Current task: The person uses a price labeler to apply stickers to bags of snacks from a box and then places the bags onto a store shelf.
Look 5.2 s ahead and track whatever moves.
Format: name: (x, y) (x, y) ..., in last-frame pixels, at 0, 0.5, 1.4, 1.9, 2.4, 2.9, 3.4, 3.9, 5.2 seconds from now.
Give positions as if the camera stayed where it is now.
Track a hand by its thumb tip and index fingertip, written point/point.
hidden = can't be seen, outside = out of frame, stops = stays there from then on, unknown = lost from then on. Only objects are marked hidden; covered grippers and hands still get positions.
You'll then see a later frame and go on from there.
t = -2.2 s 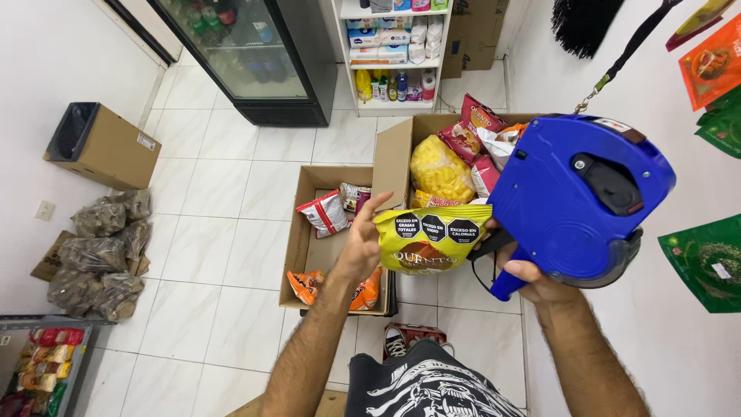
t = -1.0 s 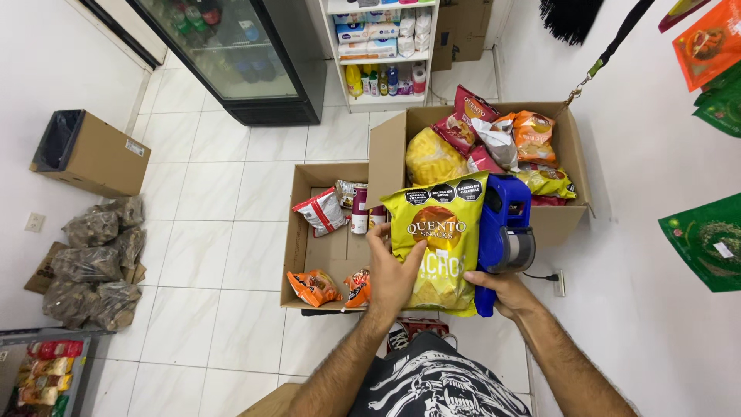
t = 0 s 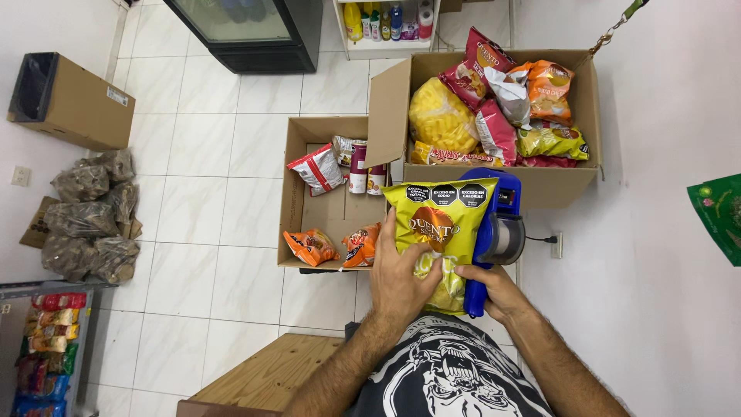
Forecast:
left hand: (438, 259)/(428, 251) (438, 260)/(430, 250) (430, 255)/(426, 252) (430, 249)/(425, 247) (434, 258)/(427, 256) (431, 257)/(426, 254) (430, 259)/(424, 252) (423, 256)/(423, 251) (423, 251)/(423, 247)

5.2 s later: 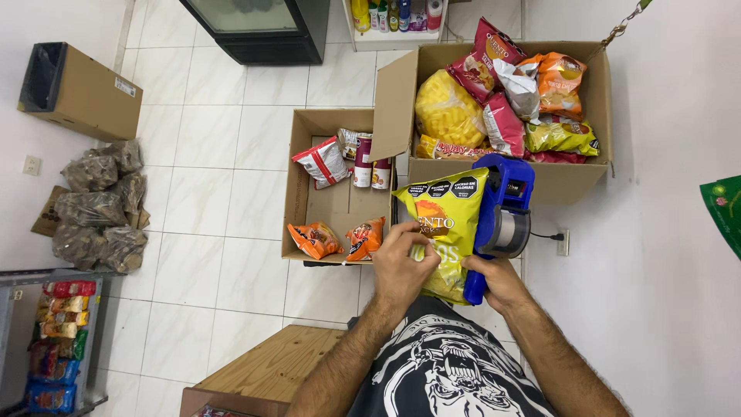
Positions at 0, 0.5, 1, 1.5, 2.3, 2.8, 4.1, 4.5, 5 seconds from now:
blue price labeler: (501, 213) (508, 212) (509, 218) (534, 215) (547, 213) (562, 215) (573, 198) (565, 235) (547, 238)
yellow Quento nachos bag: (445, 232) (447, 232) (450, 238) (461, 238) (471, 234) (484, 240) (408, 195) (423, 181) (464, 179)
left hand: (426, 248)/(426, 243) (437, 254)/(431, 242) (429, 253)/(425, 251) (391, 238)/(377, 234) (391, 233)/(390, 243) (350, 214)/(361, 213) (417, 226)/(401, 207) (420, 206)/(415, 192) (462, 203)/(453, 192)
right hand: (450, 256)/(458, 244) (453, 257)/(461, 241) (455, 261)/(462, 250) (471, 261)/(477, 244) (487, 263)/(488, 238) (500, 265)/(501, 241) (518, 252)/(511, 215) (527, 285)/(515, 262) (519, 284)/(510, 271)

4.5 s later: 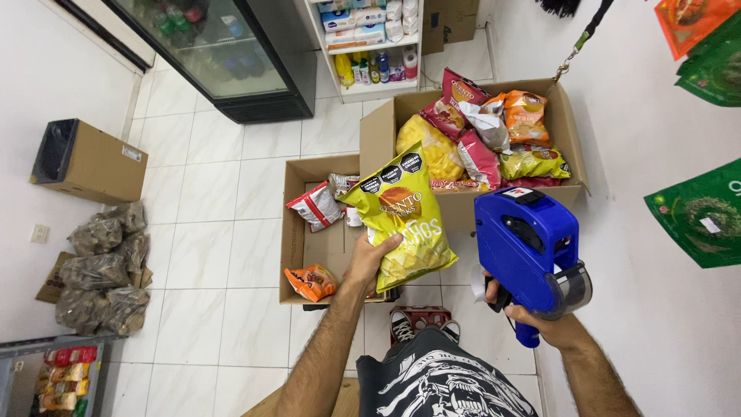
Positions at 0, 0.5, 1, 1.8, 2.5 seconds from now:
blue price labeler: (530, 255) (518, 260) (502, 264) (505, 247) (516, 282)
yellow Quento nachos bag: (402, 218) (439, 213) (443, 212) (453, 192) (453, 178)
left hand: (400, 241)/(396, 228) (438, 235)/(431, 225) (444, 236)/(441, 224) (451, 216)/(454, 207) (439, 194)/(443, 183)
right hand: (504, 306)/(491, 285) (498, 306)/(489, 295) (490, 314)/(478, 306) (483, 289)/(480, 294) (487, 323)/(478, 307)

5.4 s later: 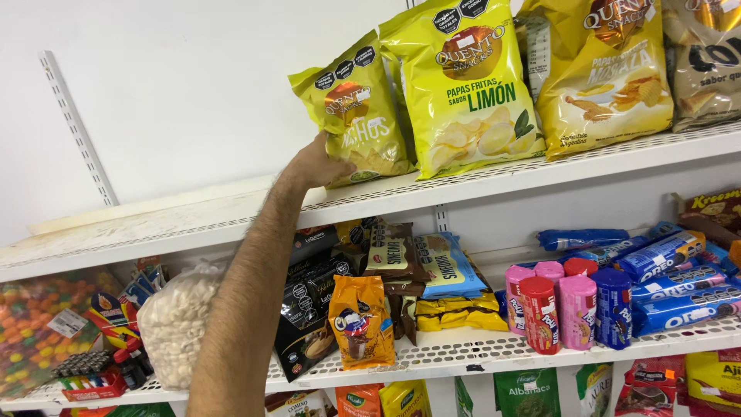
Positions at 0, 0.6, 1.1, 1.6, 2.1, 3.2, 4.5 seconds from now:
yellow Quento nachos bag: (353, 114) (333, 172) hidden hidden hidden hidden hidden
left hand: (356, 171)/(329, 138) (300, 246)/(278, 210) outside outside outside outside outside

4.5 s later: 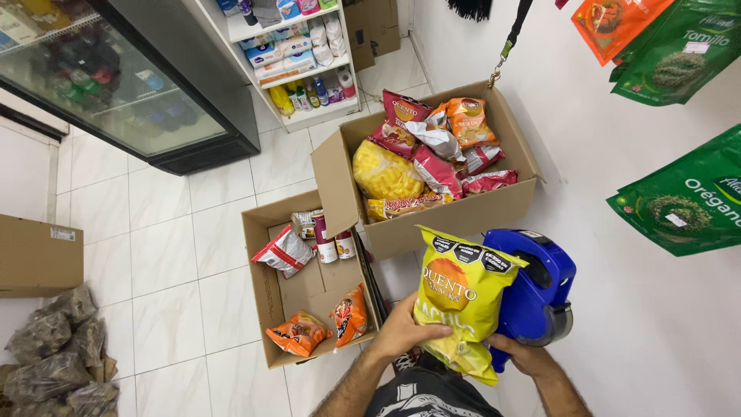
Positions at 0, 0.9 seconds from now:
blue price labeler: (535, 287) (520, 332)
yellow Quento nachos bag: (461, 301) (388, 276)
left hand: (450, 335)/(447, 303) (390, 301)/(379, 281)
right hand: (488, 336)/(488, 300) (480, 382)/(471, 364)

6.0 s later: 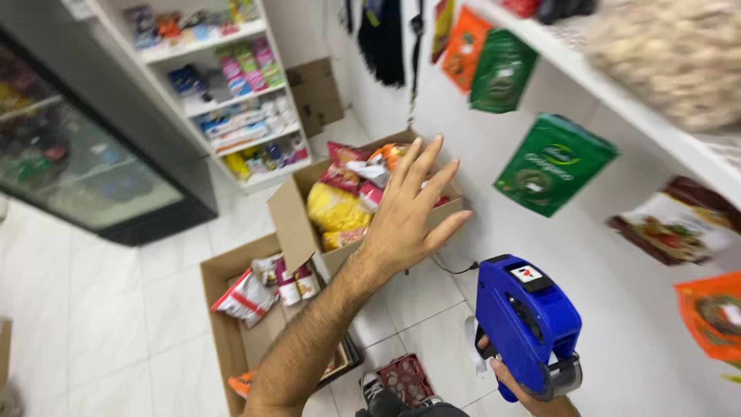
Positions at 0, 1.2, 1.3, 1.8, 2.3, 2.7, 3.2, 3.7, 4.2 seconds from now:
blue price labeler: hidden (358, 292) (354, 292) (330, 281) (350, 282) (354, 284) (351, 276) (357, 255) (375, 257)
beige and silver Quento snack bag: (266, 269) (266, 269) (266, 269) (266, 269) (262, 269) (263, 267) (234, 256) (231, 267) (291, 282)
left hand: (469, 217)/(460, 166) (306, 292)/(295, 286) (302, 291)/(292, 288) (283, 284)/(279, 285) (278, 288)/(274, 287) (269, 280)/(267, 280) (243, 268)/(243, 264) (228, 285)/(232, 281) (240, 272)/(253, 269)

